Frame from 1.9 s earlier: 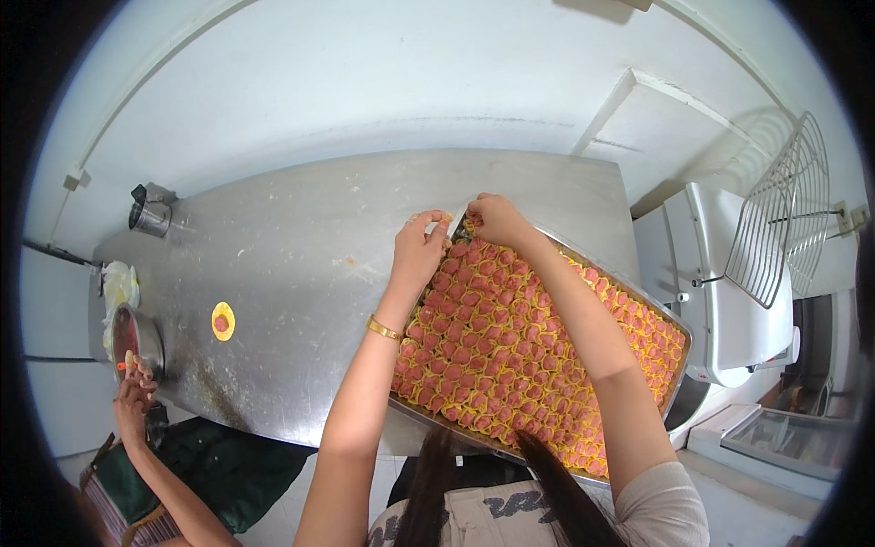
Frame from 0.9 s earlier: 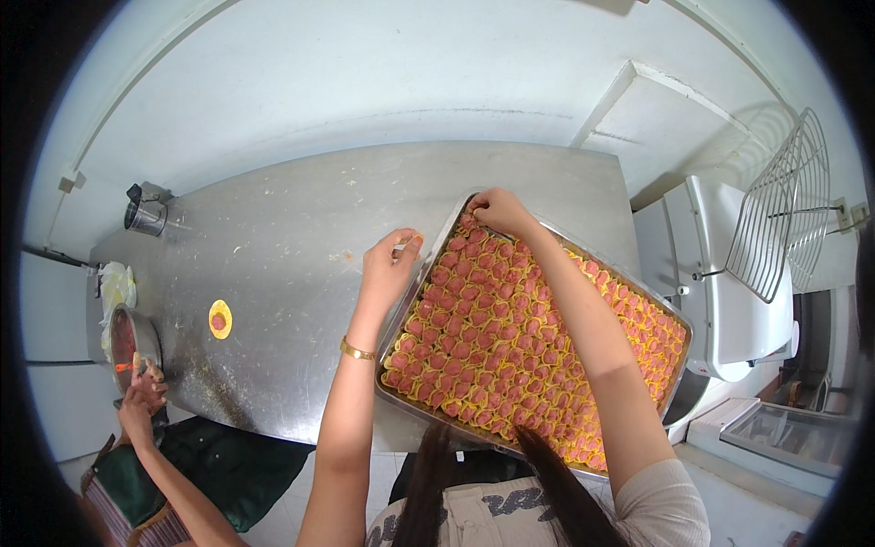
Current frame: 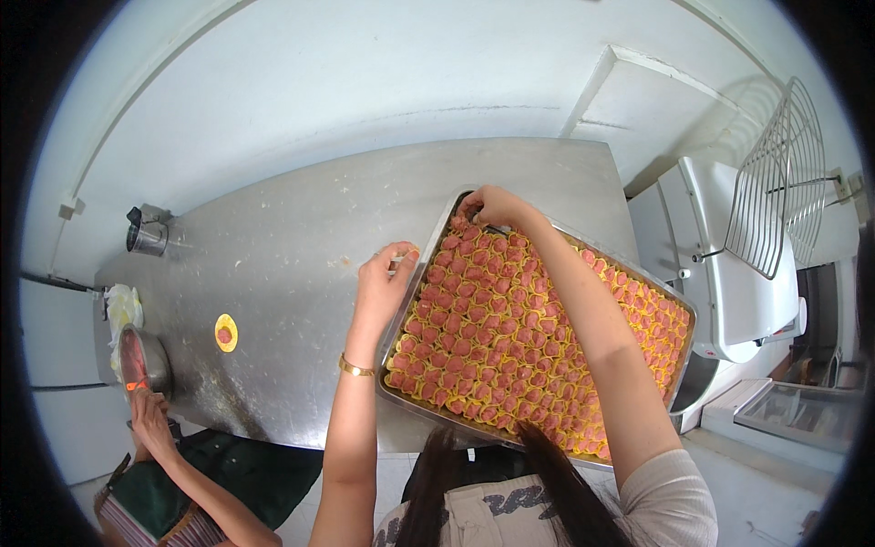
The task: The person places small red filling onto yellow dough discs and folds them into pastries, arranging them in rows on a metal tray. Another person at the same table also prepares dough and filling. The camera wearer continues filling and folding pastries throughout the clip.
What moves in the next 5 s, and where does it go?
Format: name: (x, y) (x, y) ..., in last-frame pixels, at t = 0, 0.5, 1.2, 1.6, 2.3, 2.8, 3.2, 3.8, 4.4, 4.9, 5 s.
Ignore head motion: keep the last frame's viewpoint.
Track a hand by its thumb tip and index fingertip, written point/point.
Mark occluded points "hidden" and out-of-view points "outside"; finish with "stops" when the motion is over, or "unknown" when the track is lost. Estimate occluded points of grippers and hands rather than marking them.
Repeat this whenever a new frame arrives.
folded yellow pastry with red filling: (465, 219) (468, 218) (475, 205) (470, 206) (482, 204) (478, 214) (484, 213) (468, 217) (461, 219) (457, 227) (457, 227)
left hand: (413, 254)/(410, 246) (427, 242)/(425, 236) (455, 223)/(450, 206) (450, 212)/(458, 205) (455, 223)/(457, 225) (459, 236)/(449, 239) (459, 222)/(456, 234) (446, 236)/(443, 239) (425, 229)/(429, 228) (387, 271)/(392, 268) (384, 273)/(390, 270)
right hand: (477, 224)/(463, 217) (480, 227)/(463, 215) (476, 225)/(461, 194) (477, 222)/(466, 193) (481, 208)/(479, 203) (477, 212)/(471, 208) (486, 212)/(479, 207) (470, 215)/(461, 212) stops

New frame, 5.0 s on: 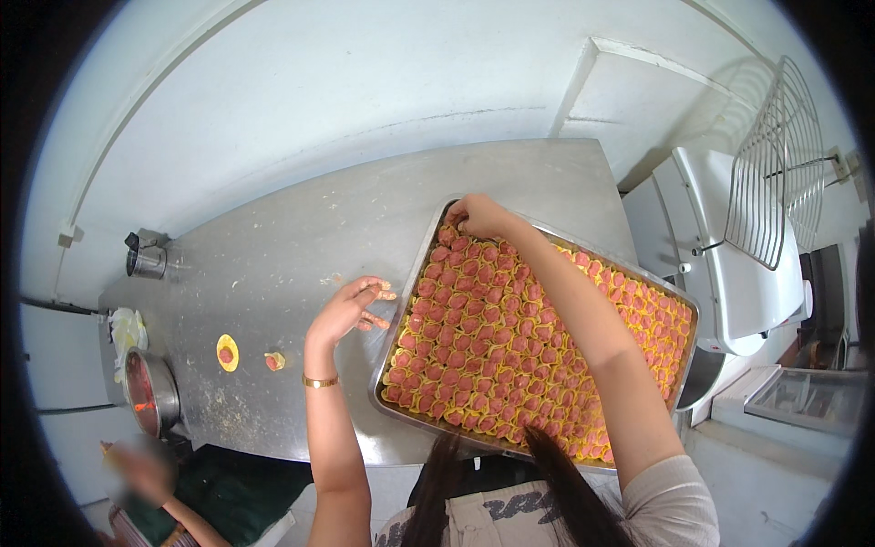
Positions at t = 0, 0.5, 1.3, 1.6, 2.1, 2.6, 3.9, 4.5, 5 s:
left hand: (375, 289)/(382, 284) (362, 302)/(371, 297) (342, 365)/(353, 356) (340, 381)/(351, 373) (354, 342)/(364, 337) (434, 234)/(444, 234) (434, 220)/(438, 216) (314, 393)/(306, 381) (295, 409)/(288, 400)
right hand: (466, 227)/(448, 222) (461, 231)/(456, 225) (465, 220)/(460, 219) (463, 224)/(455, 226) (466, 223)/(457, 222) (471, 231)/(464, 234) (454, 238)/(452, 243) (423, 213)/(419, 203) (294, 361)/(286, 357)

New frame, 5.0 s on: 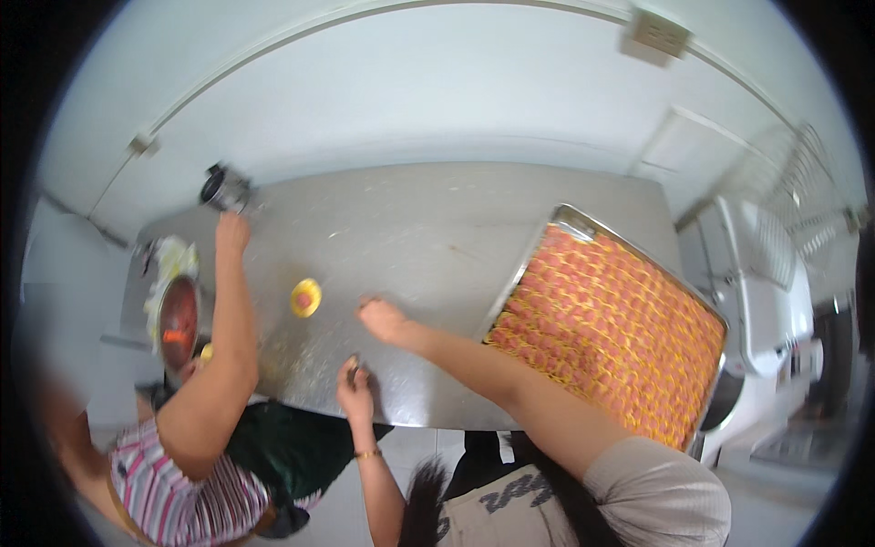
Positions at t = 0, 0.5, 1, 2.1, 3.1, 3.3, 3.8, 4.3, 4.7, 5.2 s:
folded yellow pastry with red filling: (364, 308) (581, 218) (573, 232) (633, 210) (583, 236) (582, 237) (582, 239) hidden hidden hidden
yellow dough disc with red filling: (305, 297) (305, 297) (305, 297) (305, 297) (305, 297) (305, 297) (305, 297) (305, 297) (305, 297) (400, 337)
left hand: (359, 371)/(352, 361) (383, 363)/(380, 352) (429, 337)/(429, 326) (565, 242)/(575, 246) (569, 238)/(582, 235) (551, 263)/(562, 253) (496, 345)/(506, 328) (456, 363)/(467, 347) (413, 372)/(413, 359) (395, 352)/(388, 352)
right hand: (372, 323)/(364, 317) (582, 223)/(566, 211) (583, 245)/(564, 238) (632, 219)/(627, 204) (588, 249)/(572, 243) (591, 248)/(571, 241) (586, 243)/(570, 243) (578, 234)/(567, 234) (562, 225)/(555, 219) (412, 331)/(413, 319)

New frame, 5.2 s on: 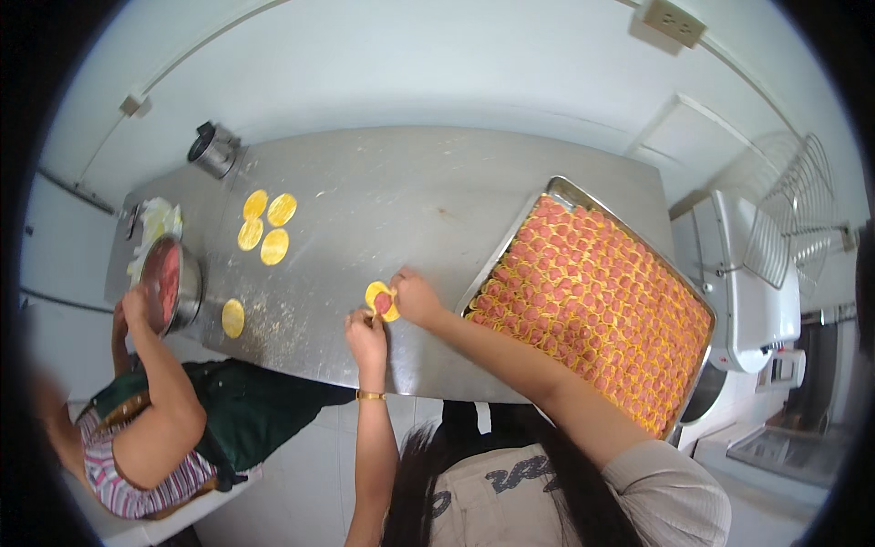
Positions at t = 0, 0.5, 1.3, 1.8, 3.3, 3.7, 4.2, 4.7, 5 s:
yellow dough disc with red filling: (383, 301) (397, 309) (391, 310) (407, 329) (414, 341) (406, 344) (434, 305) (593, 183) (632, 169)
left hand: (377, 317)/(370, 316) (383, 322)/(379, 310) (387, 322)/(382, 319) (411, 343)/(401, 334) (419, 351)/(409, 341) (412, 350)/(408, 338) (416, 303)/(430, 295) (562, 178)/(571, 176) (572, 187)/(575, 187)
right hand: (395, 295)/(397, 283) (410, 306)/(406, 292) (409, 312)/(408, 300) (419, 327)/(413, 319) (431, 337)/(419, 330) (420, 348)/(413, 338) (436, 311)/(426, 297) (581, 189)/(576, 177) (616, 178)/(610, 160)

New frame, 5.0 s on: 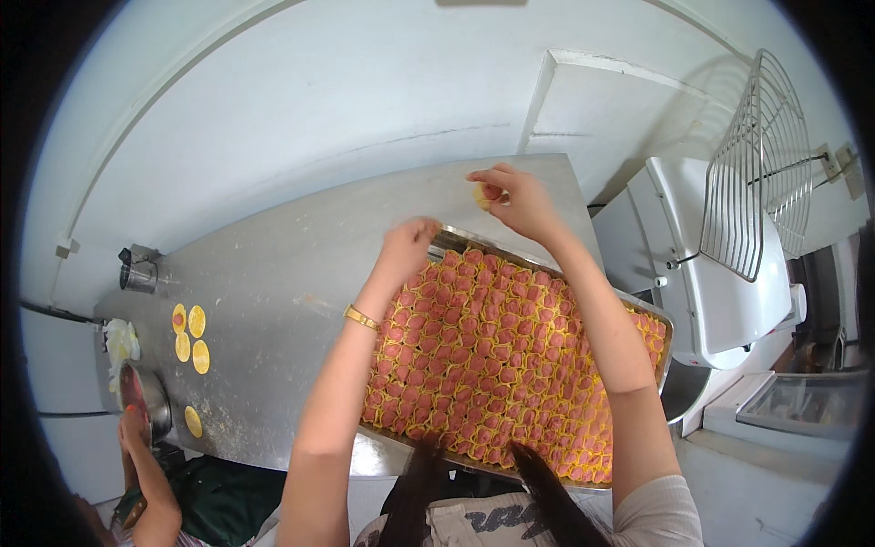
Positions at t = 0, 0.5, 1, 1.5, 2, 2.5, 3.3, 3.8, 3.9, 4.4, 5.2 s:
yellow dough disc with red filling: (487, 194) (519, 206) (521, 222) (516, 218) (444, 227) (507, 210) (477, 216) (457, 249) stops
left hand: (433, 231)/(442, 226) (440, 252)/(454, 246) (447, 260)/(453, 258) (450, 263)/(457, 260) (425, 259)/(433, 248) (442, 260)/(453, 261) (447, 265)/(457, 263) (439, 272)/(450, 265) (432, 273)/(445, 263) (369, 341)/(375, 317) (339, 408)/(339, 384)
right hand: (485, 203)/(470, 183) (521, 214)/(508, 194) (522, 220)/(513, 217) (518, 219)/(505, 211) (447, 231)/(432, 226) (511, 213)/(497, 203) (485, 226)/(468, 213) (460, 252)/(451, 251) (459, 252)/(453, 252) (463, 251)/(458, 253) (467, 244)/(456, 243)

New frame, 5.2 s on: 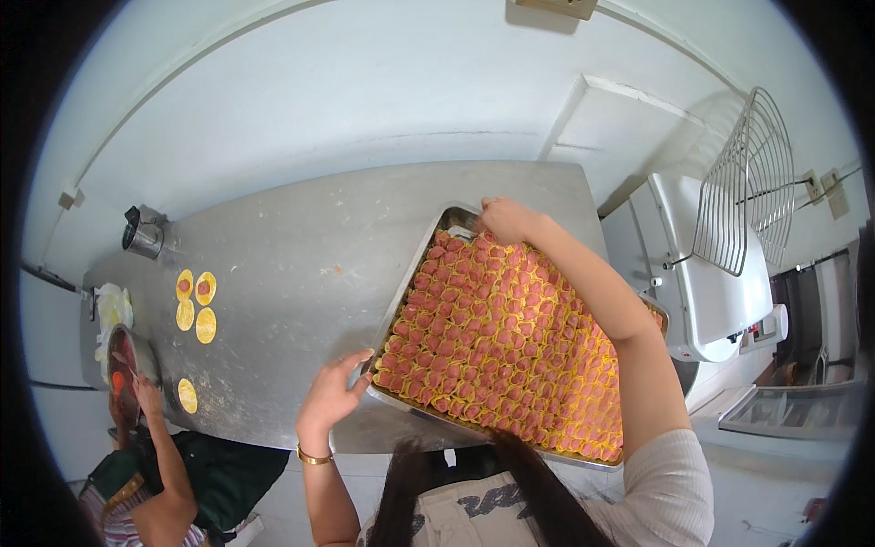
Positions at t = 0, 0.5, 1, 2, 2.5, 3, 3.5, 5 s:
yellow dough disc with red filling: (205, 287) (205, 287) (205, 287) (205, 287) (209, 287) (230, 285) (322, 330) (331, 410)
left hand: (367, 376)/(368, 353) (359, 384)/(358, 360) (355, 393)/(353, 370) (208, 320)/(206, 322) (207, 290)/(205, 304) (220, 297)/(227, 287) (300, 337)/(315, 321) (324, 407)/(325, 395)
right hand: (492, 234)/(481, 232) (477, 240)/(478, 241) (478, 244)/(477, 244) (509, 247)/(492, 243) (501, 229)/(477, 221) (486, 243)/(486, 247) (377, 297)/(372, 290) (353, 399)/(352, 389)

